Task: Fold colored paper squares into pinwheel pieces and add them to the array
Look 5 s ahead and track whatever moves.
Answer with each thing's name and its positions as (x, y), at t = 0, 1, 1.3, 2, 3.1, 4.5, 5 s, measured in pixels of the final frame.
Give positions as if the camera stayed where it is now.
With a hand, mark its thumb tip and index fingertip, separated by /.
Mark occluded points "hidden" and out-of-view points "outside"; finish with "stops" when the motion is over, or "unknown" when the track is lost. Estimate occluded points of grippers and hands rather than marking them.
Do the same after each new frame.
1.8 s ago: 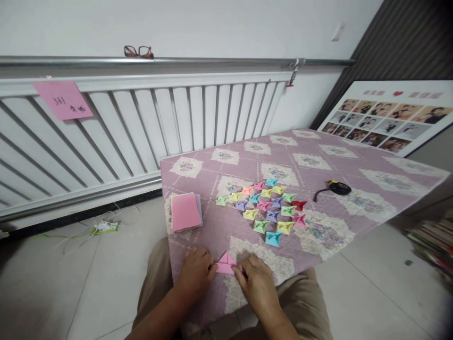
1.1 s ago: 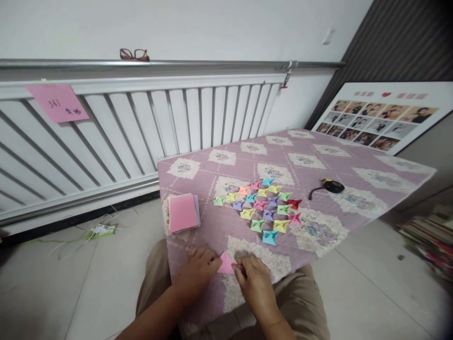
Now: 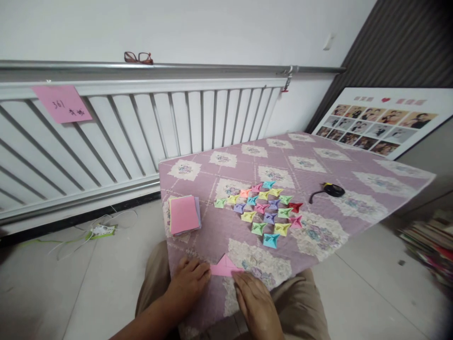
pink folded paper: (225, 267) (225, 266) (226, 265) (227, 268) (225, 269) (221, 257) (221, 256)
left hand: (205, 279)/(211, 274) (220, 277)/(219, 272) (218, 275)/(217, 273) (215, 261)/(217, 266) (224, 270)/(222, 276) (231, 260)/(239, 272) unknown
right hand: (240, 288)/(232, 274) (233, 270)/(231, 272) (232, 275)/(231, 272) (235, 265)/(234, 273) (230, 273)/(232, 282) (235, 262)/(234, 275) (244, 263)/(244, 265)

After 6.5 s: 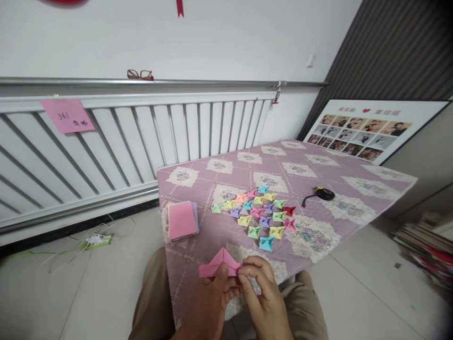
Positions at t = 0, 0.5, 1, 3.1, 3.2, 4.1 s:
left hand: (228, 263)/(235, 269) (229, 265)/(235, 270) (231, 267)/(230, 272) (226, 275)/(225, 278) (229, 277)/(229, 279) (224, 272)/(224, 275)
right hand: (242, 275)/(238, 276) (240, 268)/(242, 277) (237, 268)/(238, 279) (227, 273)/(231, 287) stops

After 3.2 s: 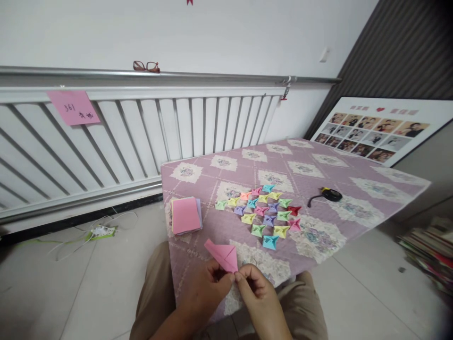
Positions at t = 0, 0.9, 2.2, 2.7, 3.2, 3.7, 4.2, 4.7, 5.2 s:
pink folded paper: (224, 256) (222, 256) (221, 253) (217, 257) (214, 254) (223, 257) (232, 291) (230, 288) (238, 279)
right hand: (234, 270)/(238, 284) (233, 271)/(234, 283) (235, 269)/(234, 280) (230, 272)/(230, 285) (230, 273)/(228, 287) (235, 274)/(232, 272) (231, 276)/(231, 280) (236, 269)/(236, 283) (246, 260)/(243, 272)

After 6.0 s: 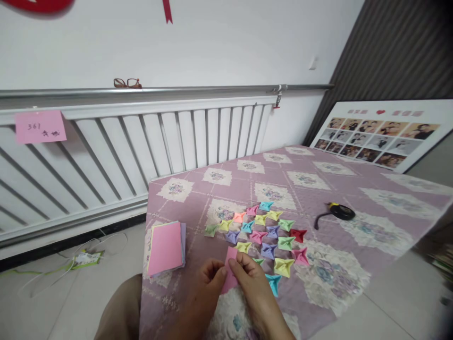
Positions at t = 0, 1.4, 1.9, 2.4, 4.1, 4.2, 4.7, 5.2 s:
pink folded paper: (229, 272) (244, 305) (242, 304) (240, 302) (236, 301) (236, 301) (239, 306) (238, 298)
left hand: (227, 266)/(226, 270) (245, 279)/(235, 290) (244, 278)/(239, 287) (238, 276)/(236, 288) (244, 277)/(234, 292) (243, 278)/(234, 292) (243, 283)/(233, 290) (240, 277)/(233, 283)
right hand: (228, 257)/(235, 272) (247, 277)/(246, 285) (246, 278)/(245, 285) (244, 277)/(243, 284) (238, 279)/(241, 286) stops

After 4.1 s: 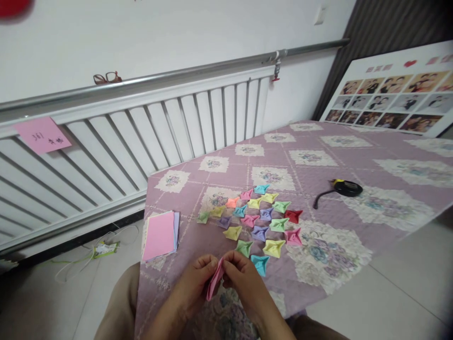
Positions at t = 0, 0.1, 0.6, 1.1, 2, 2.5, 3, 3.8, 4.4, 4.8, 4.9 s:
pink folded paper: (215, 280) (215, 280) (219, 285) (219, 277) (219, 278) (220, 277) (223, 275) (223, 267) stops
left hand: (221, 258)/(215, 272) (221, 259)/(215, 272) (223, 263)/(217, 270) (221, 258)/(217, 264) stops

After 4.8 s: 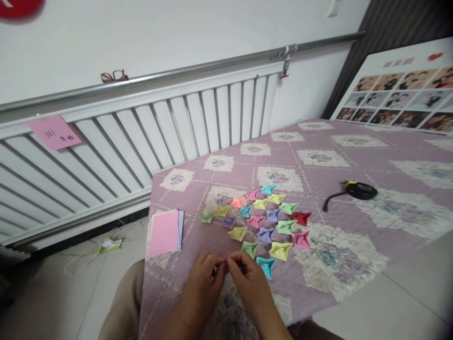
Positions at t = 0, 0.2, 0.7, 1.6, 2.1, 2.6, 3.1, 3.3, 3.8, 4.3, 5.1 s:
pink folded paper: (226, 266) (226, 266) (229, 280) (222, 285) (221, 280) (206, 298) outside outside outside (171, 324) outside
left hand: (222, 263)/(226, 268) (223, 263)/(226, 268) (228, 264)/(228, 272) (224, 255)/(221, 263) (222, 249)/(225, 254) (201, 293)/(199, 303) outside outside outside (166, 316)/(178, 315) (150, 338)/outside
right hand: (227, 257)/(228, 265) (227, 256)/(229, 267) (227, 254)/(230, 263) (224, 263)/(227, 274) (224, 256)/(228, 270) (209, 277)/(210, 280) (170, 339)/outside outside outside (183, 318)/(191, 318) outside

